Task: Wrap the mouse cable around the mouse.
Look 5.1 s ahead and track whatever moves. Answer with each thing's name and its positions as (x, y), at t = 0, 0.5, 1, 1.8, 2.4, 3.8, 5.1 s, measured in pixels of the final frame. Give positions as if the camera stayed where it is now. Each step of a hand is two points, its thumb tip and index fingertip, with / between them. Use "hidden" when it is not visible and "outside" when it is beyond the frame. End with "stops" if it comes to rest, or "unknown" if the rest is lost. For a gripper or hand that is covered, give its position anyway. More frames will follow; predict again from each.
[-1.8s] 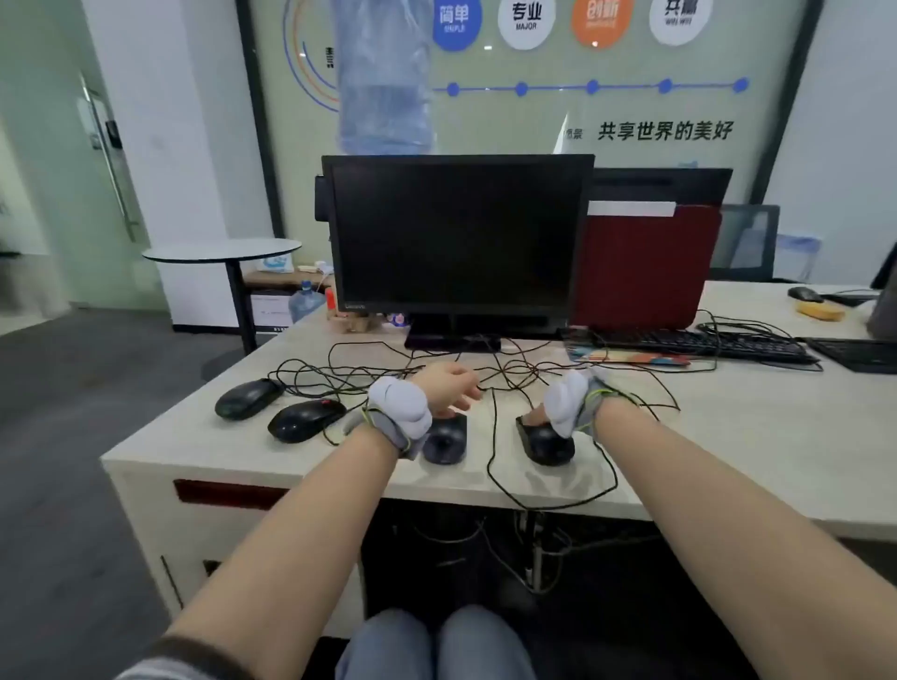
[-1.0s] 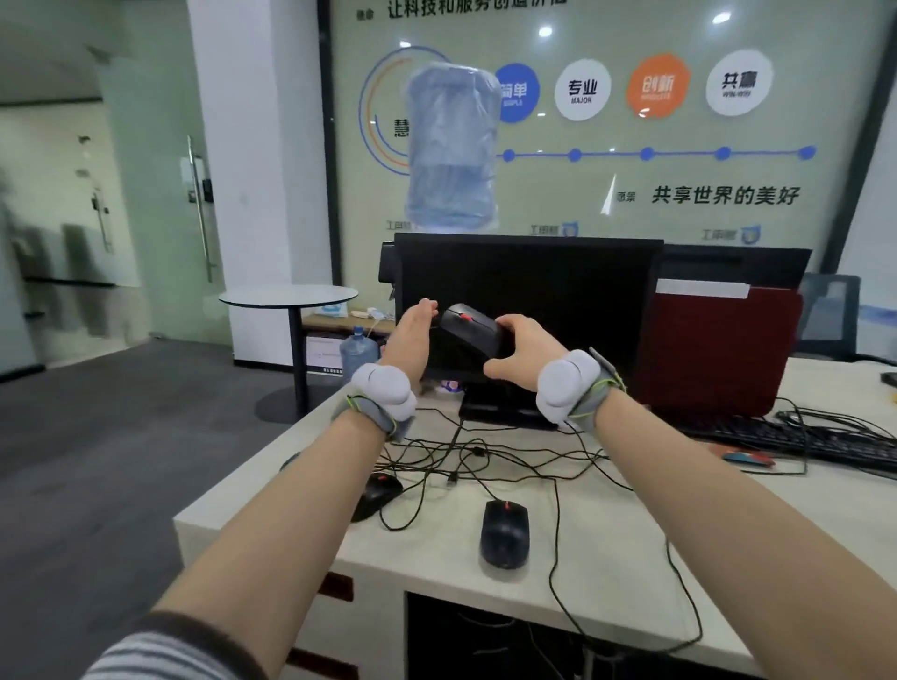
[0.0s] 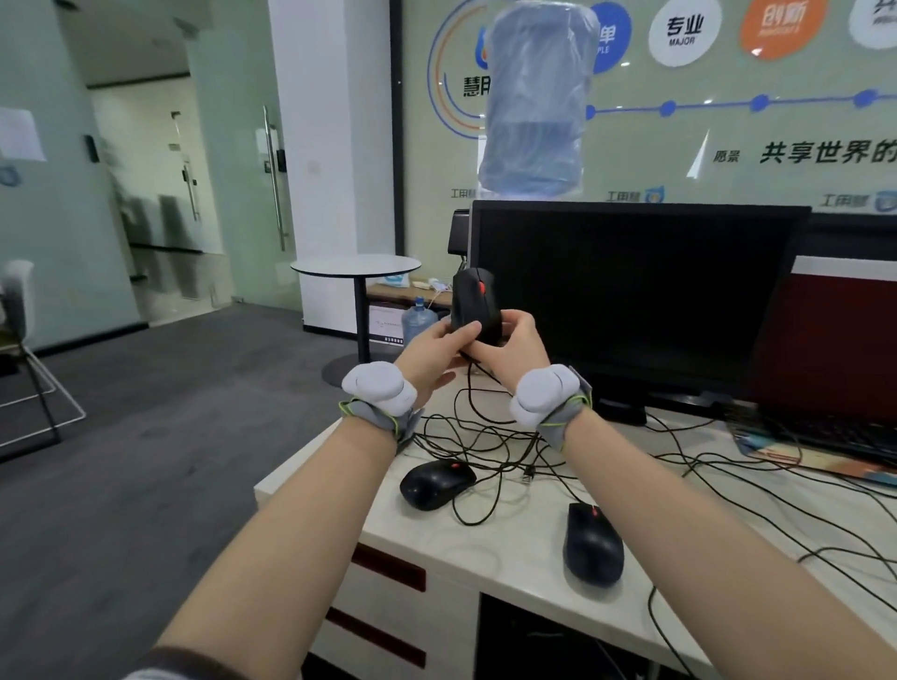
black wired mouse with red wheel: (476, 304) (440, 302) (445, 322) (501, 324) (474, 346) (458, 339) (475, 319)
left hand: (476, 325)/(476, 326) (430, 309)/(445, 315) (442, 336)/(436, 325) (488, 340)/(478, 327) (466, 350)/(447, 326) (451, 339)/(432, 322) (440, 317)/(461, 322)
right hand: (462, 339)/(495, 313) (454, 359)/(446, 368) (500, 344)/(488, 344) (526, 328)/(533, 328) (543, 359)/(518, 364) (490, 380)/(489, 388) (493, 369)/(498, 394)

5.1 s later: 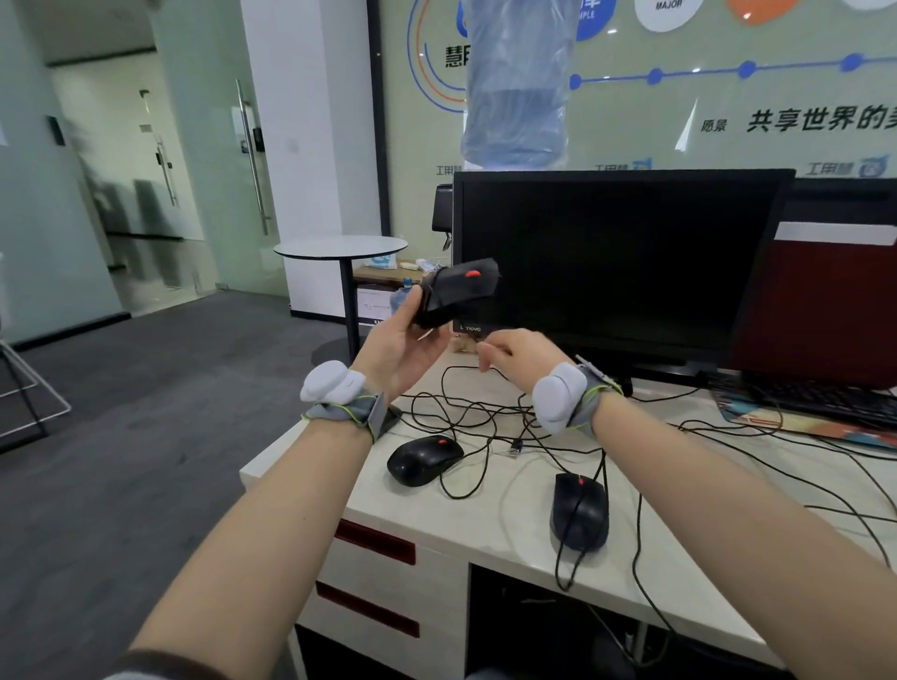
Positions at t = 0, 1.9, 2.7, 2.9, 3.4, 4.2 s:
black wired mouse with red wheel: (457, 292) (502, 308) (418, 318) (440, 351) (482, 357) (426, 275)
left hand: (421, 291)/(442, 295) (466, 320)/(482, 307) (405, 326)/(384, 311) (429, 346)/(419, 325) (440, 335)/(460, 330) (393, 285)/(413, 292)
right hand: (477, 342)/(483, 368) (484, 358)/(482, 355) (466, 343)/(469, 322) (478, 320)/(479, 292) (492, 315)/(500, 299) (500, 367)/(480, 361)

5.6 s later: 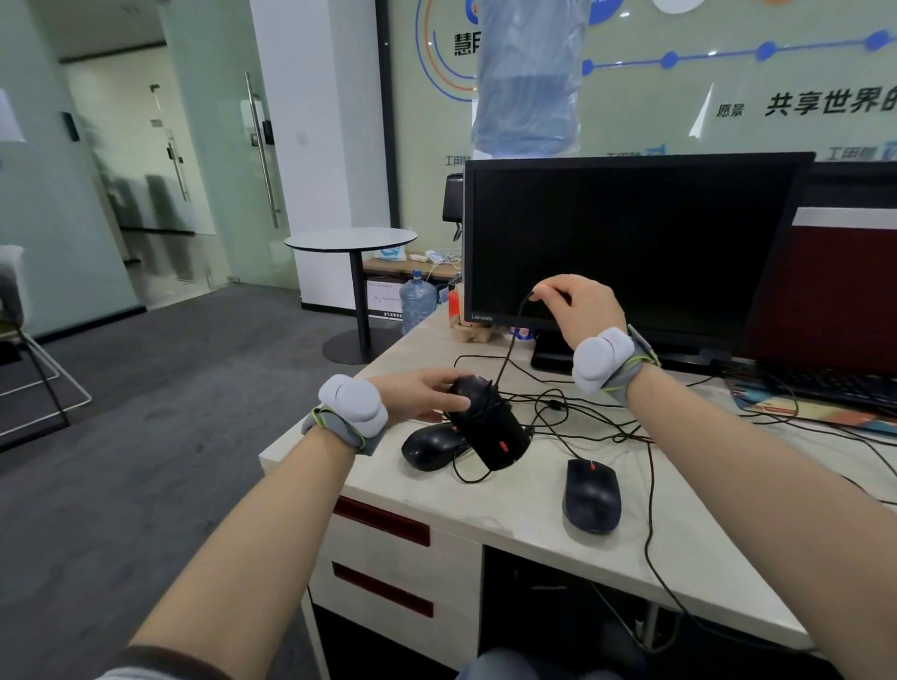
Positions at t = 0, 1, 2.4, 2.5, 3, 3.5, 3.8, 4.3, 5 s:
black wired mouse with red wheel: (488, 421) (471, 352) (470, 354) (490, 370) (506, 293) (440, 315) (487, 342) (519, 317) (461, 318)
left hand: (465, 402)/(482, 380) (453, 355)/(447, 332) (452, 347)/(454, 330) (469, 353)/(484, 338) (460, 300)/(474, 294) (427, 316)/(415, 309) (462, 339)/(465, 319) (479, 312)/(497, 302) (445, 315)/(435, 302)
right hand: (540, 283)/(530, 292) (492, 298)/(490, 325) (486, 283)/(479, 312) (494, 281)/(487, 307) (507, 327)/(499, 325) (460, 342)/(461, 365) (483, 306)/(489, 316) (560, 296)/(544, 310) (484, 350)/(485, 360)

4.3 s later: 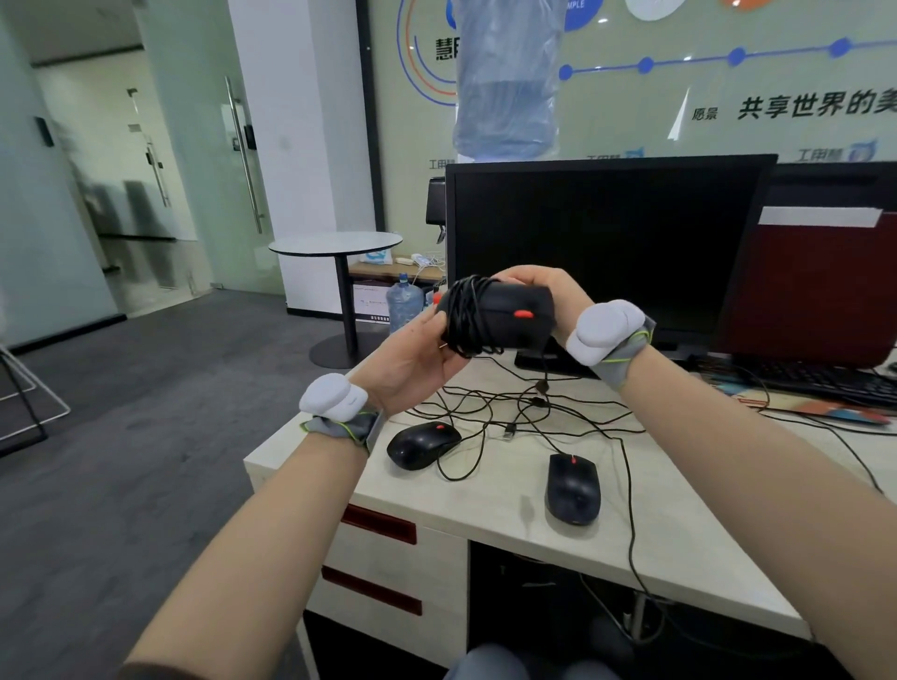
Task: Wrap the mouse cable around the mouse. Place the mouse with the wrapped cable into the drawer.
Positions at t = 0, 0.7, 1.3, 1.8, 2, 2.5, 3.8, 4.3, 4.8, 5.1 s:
black wired mouse with red wheel: (496, 315) (442, 318) (405, 410) (401, 513) (424, 515) (418, 531) (309, 608) (308, 542) (303, 554) (299, 555)
white drawer with red handle: (381, 547) (381, 547) (381, 547) (381, 547) (375, 548) (342, 597) outside stops
left hand: (457, 311)/(475, 301) (426, 315)/(416, 302) (368, 374)/(391, 365) (336, 493)/(350, 494) (363, 502)/(365, 499) (326, 544)/(334, 562) (293, 597)/(272, 559) (313, 555)/(290, 516) (305, 575)/(289, 528) (299, 572)/(288, 528)
right hand: (537, 295)/(522, 309) (464, 349)/(466, 358) (374, 403)/(360, 336) (374, 486)/(389, 457) (402, 489)/(411, 470) (393, 495)/(399, 476) (290, 560)/(326, 537) (313, 525)/(337, 518) (309, 546)/(336, 535) (299, 544)/(332, 519)

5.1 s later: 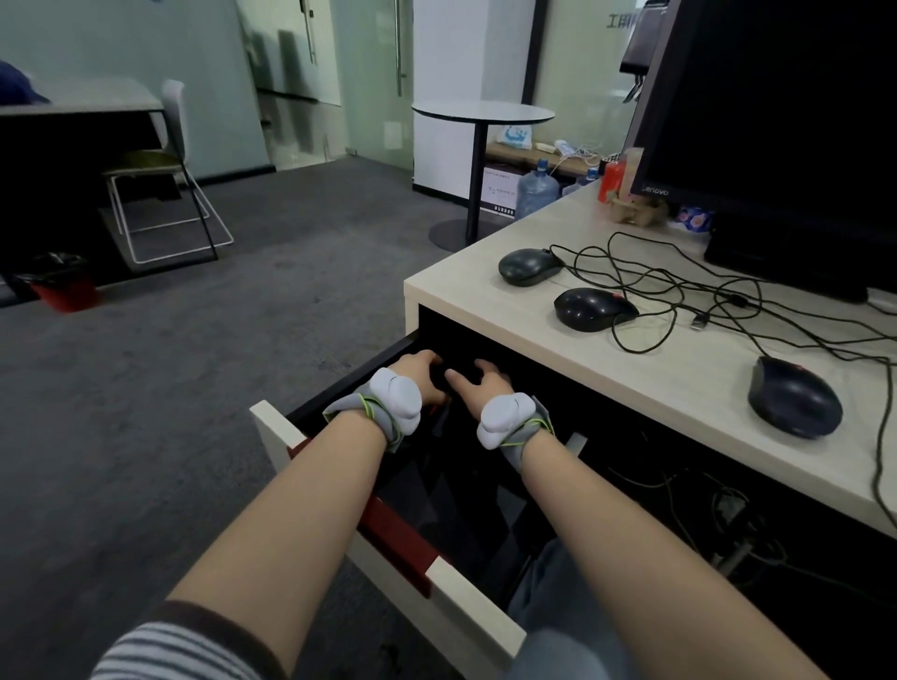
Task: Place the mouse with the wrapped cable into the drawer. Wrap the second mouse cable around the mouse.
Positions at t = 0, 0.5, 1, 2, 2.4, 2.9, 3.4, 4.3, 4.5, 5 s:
black wired mouse with red wheel: (446, 381) (432, 403) (437, 409) (450, 423) (450, 423) hidden hidden hidden hidden hidden
black wired mouse with red wheel: (795, 397) (795, 397) (795, 397) (795, 397) (772, 361) (657, 302) (622, 270) (593, 257) (564, 231) (539, 220)
left hand: (445, 395)/(435, 356) (424, 386)/(430, 366) (432, 377)/(417, 399) (778, 356)/(746, 368) (770, 351)/(771, 332) (631, 229)/(622, 206) (570, 244)/(598, 262) (585, 276)/(589, 267) (555, 249)/(561, 241) (530, 243)/(540, 240)
right hand: (446, 372)/(474, 362) (435, 388)/(432, 386) (409, 421)/(400, 415) (818, 357)/(843, 378) (791, 340)/(799, 336) (664, 291)/(653, 278) (635, 263)/(624, 248) (605, 244)/(594, 247) (568, 277)/(552, 303) (543, 322)/(545, 332)

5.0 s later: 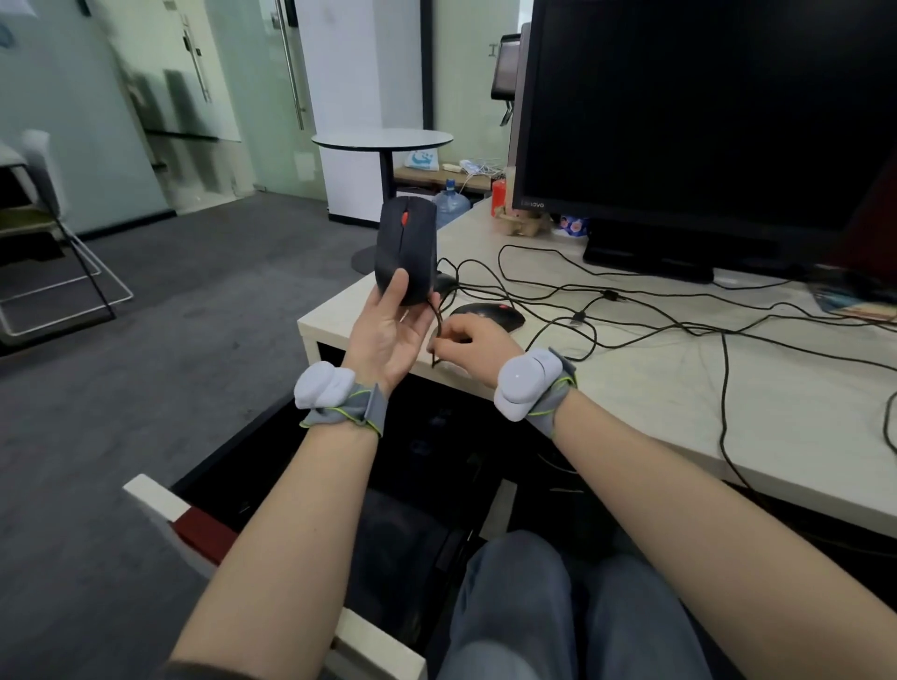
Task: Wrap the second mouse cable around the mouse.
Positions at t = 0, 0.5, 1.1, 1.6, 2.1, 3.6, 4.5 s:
black wired mouse with red wheel: (406, 250) (406, 266) (407, 276) (477, 312) (497, 327) (408, 261) (483, 334)
left hand: (403, 272)/(413, 268) (393, 274)/(393, 263) (394, 282)/(380, 276) (451, 304)/(456, 286) (460, 302)/(477, 295) (381, 271)/(388, 272) (470, 324)/(472, 301)
right hand: (429, 344)/(432, 354) (479, 326)/(490, 337) (476, 323)/(464, 335) (511, 273)/(504, 274) (507, 269)/(495, 268) (460, 356)/(439, 347) (530, 240)/(509, 215)

